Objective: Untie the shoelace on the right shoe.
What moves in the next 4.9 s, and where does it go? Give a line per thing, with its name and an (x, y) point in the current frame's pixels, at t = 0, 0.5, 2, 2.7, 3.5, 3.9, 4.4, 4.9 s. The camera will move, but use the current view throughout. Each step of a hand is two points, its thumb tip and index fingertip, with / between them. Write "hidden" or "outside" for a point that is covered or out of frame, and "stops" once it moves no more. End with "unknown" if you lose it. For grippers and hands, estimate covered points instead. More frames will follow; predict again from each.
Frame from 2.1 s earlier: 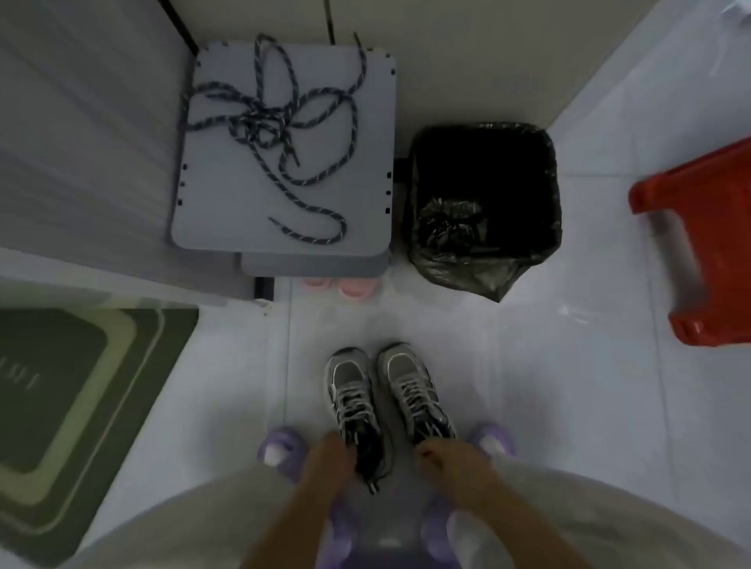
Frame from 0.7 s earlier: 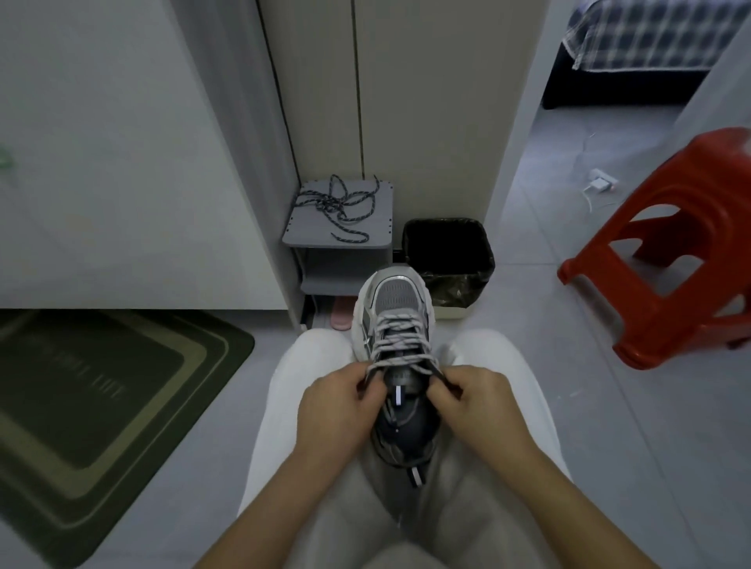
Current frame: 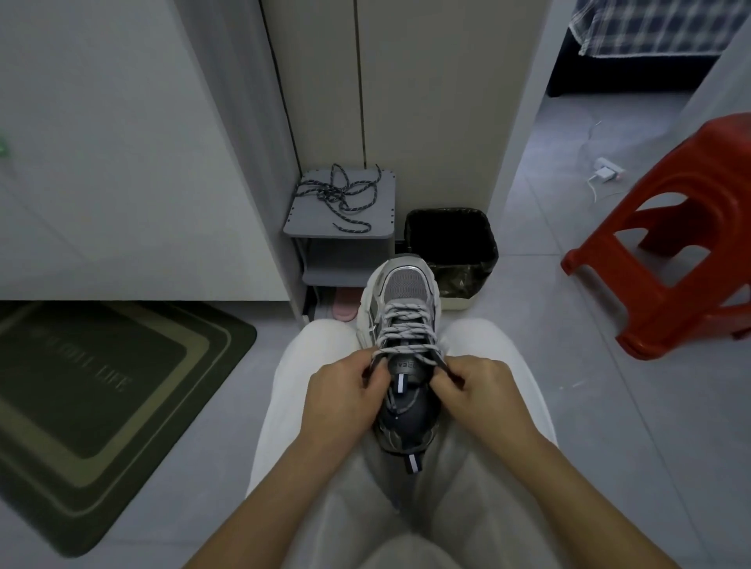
light grey shoelace: (405, 328) (400, 333) (412, 327) (422, 322) (411, 328) (401, 321) (395, 330) (390, 326)
left hand: (386, 356)/(386, 368) (385, 358)/(381, 367) (422, 382)/(413, 353) (402, 381)/(402, 366) (382, 362)/(383, 360) (365, 330)/(361, 344) (384, 359)/(376, 360) (354, 312)/(353, 323)
right hand: (434, 369)/(463, 394) (429, 344)/(433, 372) (451, 324)/(458, 337) (490, 304)/(488, 319) (464, 344)/(473, 358) (410, 366)/(410, 355) (377, 392)/(386, 378) (400, 367)/(405, 370)

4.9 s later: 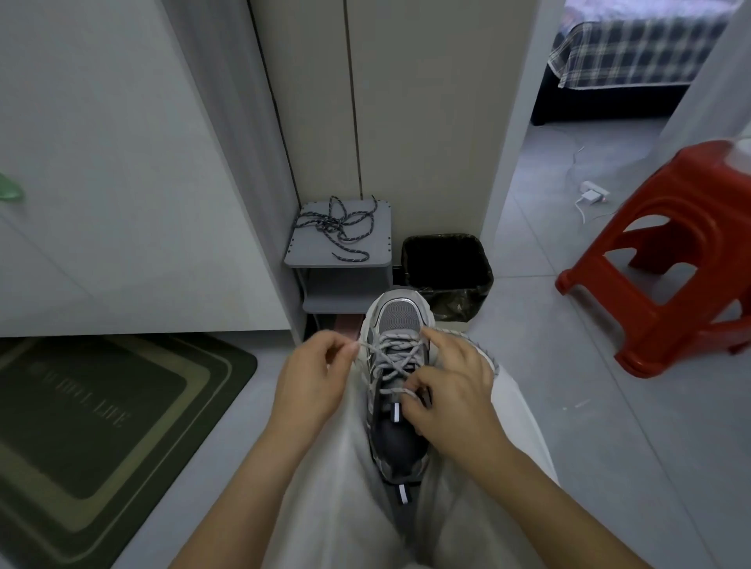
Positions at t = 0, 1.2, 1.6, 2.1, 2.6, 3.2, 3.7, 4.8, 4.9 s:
light grey shoelace: (392, 355) (375, 353) (389, 356) (385, 355) (398, 358) (400, 364) (402, 359) (406, 356) (408, 354)
left hand: (356, 343)/(356, 354) (301, 339)/(312, 345) (367, 373)/(363, 397) (300, 376)/(290, 391) (393, 392)/(378, 341) (397, 394)/(383, 368) (385, 388)/(381, 360) (400, 415)/(380, 368) (399, 415)/(380, 370)
right hand: (403, 396)/(408, 398) (397, 405)/(400, 405) (390, 398)/(396, 405) (394, 394)/(396, 395) (432, 366)/(420, 332) (417, 375)/(424, 378) (424, 338)/(430, 345) (448, 332)/(457, 349) (458, 320)/(462, 335)

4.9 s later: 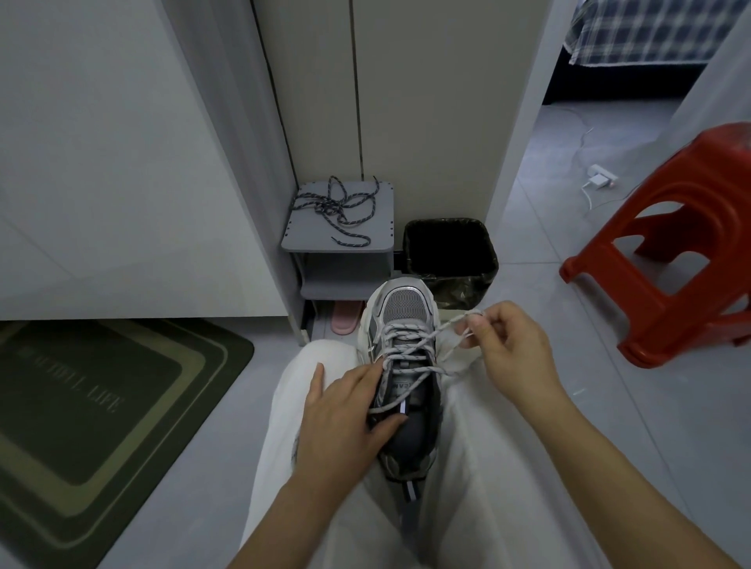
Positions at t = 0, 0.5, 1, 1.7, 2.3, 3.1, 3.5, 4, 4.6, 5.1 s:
light grey shoelace: (414, 348) (416, 347) (415, 347) (414, 347) (414, 347) (412, 348) (415, 348) (415, 347) (408, 353) (400, 345)
left hand: (403, 413)/(384, 364) (402, 402)/(386, 341) (399, 403)/(384, 341) (387, 411)/(384, 348) (383, 410)/(383, 351) (378, 411)/(385, 356) (377, 409)/(384, 356) (374, 409)/(383, 358) (381, 370)/(387, 373) (367, 333)/(364, 350)
right hand: (468, 313)/(473, 329) (469, 333)/(477, 347) (450, 344)/(454, 352) (435, 357)/(449, 371) (442, 348)/(460, 365) (441, 347)/(443, 357) (450, 348)/(459, 369) (456, 337)/(463, 356) (444, 377)/(443, 382) (410, 372)/(422, 363)

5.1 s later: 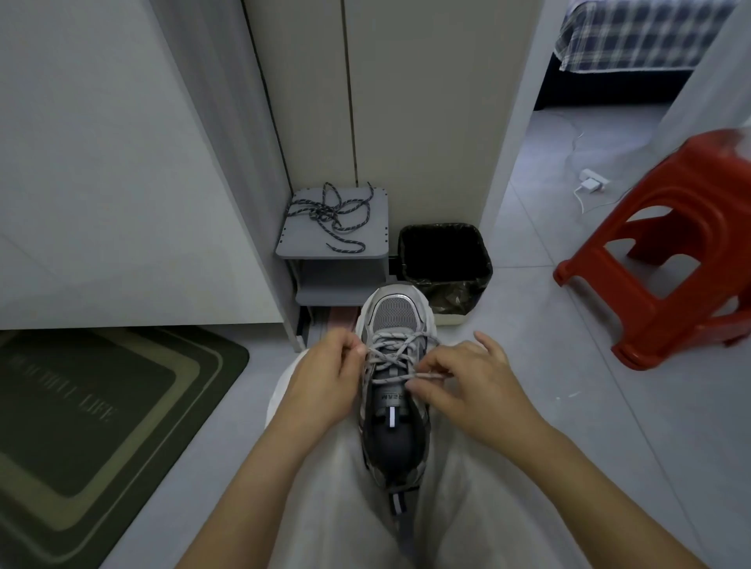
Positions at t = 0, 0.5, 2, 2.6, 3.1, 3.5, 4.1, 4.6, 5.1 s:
light grey shoelace: (394, 353) (398, 351) (386, 354) (389, 354) (393, 352) (377, 352) (385, 351) (386, 350) (377, 348)
left hand: (362, 341)/(359, 358) (370, 359)/(367, 371) (321, 348)/(325, 347) (351, 376)/(332, 342) (367, 366)/(374, 381) (301, 337)/(316, 344) (335, 351)/(344, 363) (362, 359)/(358, 392) (366, 360)/(358, 389)
right hand: (405, 380)/(417, 370) (428, 379)/(426, 360) (407, 395)/(423, 375) (408, 389)/(420, 372) (410, 385)/(417, 371) (415, 376)/(417, 373) (403, 379)/(410, 385) (396, 389)/(398, 385) (380, 380)/(383, 381)

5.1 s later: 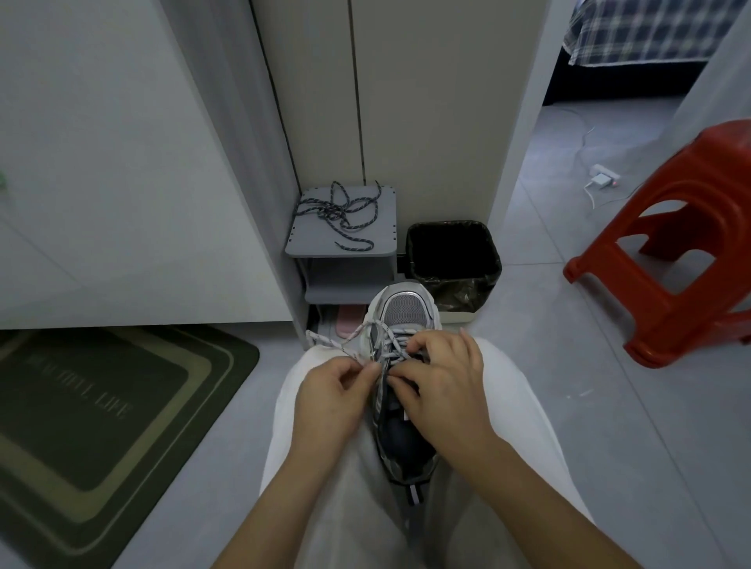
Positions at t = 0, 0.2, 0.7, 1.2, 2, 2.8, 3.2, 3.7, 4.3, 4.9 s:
light grey shoelace: (387, 344) (394, 342) (403, 345) (403, 346) (407, 347) (407, 347) (410, 346) (408, 350) (410, 352) (415, 351)
left hand: (376, 356)/(368, 384) (319, 333)/(325, 350) (405, 376)/(382, 344) (396, 384)/(388, 352) (398, 397)/(385, 374) (396, 398)/(386, 362) (392, 403)/(385, 364) (390, 406)/(385, 364) (393, 406)/(392, 369) (394, 407)/(394, 369)
right hand: (390, 375)/(393, 376) (422, 356)/(424, 354) (431, 359)/(427, 357) (431, 342)/(432, 344) (433, 346)/(435, 352) (428, 352)/(431, 356) (454, 317)/(453, 326) (427, 359)/(432, 364) (427, 358)/(435, 364) (440, 352)/(447, 365)

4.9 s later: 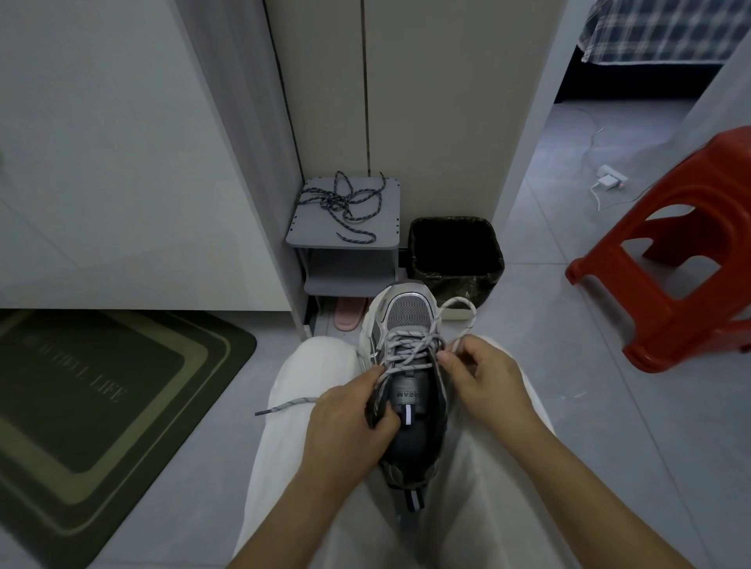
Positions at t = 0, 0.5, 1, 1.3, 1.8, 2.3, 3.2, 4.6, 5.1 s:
left hand: (391, 403)/(393, 365) (388, 404)/(392, 370) (388, 406)/(390, 365) (387, 405)/(388, 363) (386, 406)/(390, 366) (388, 404)/(390, 365) (384, 369)/(389, 354) (386, 358)/(379, 364) (381, 323)/(381, 334)
right hand: (440, 349)/(447, 363) (461, 336)/(461, 348) (473, 331)/(469, 348) (439, 353)/(442, 360) (468, 337)/(465, 351) (458, 348)/(458, 361) (462, 340)/(461, 362) (448, 367)/(462, 376) (417, 372)/(420, 368)

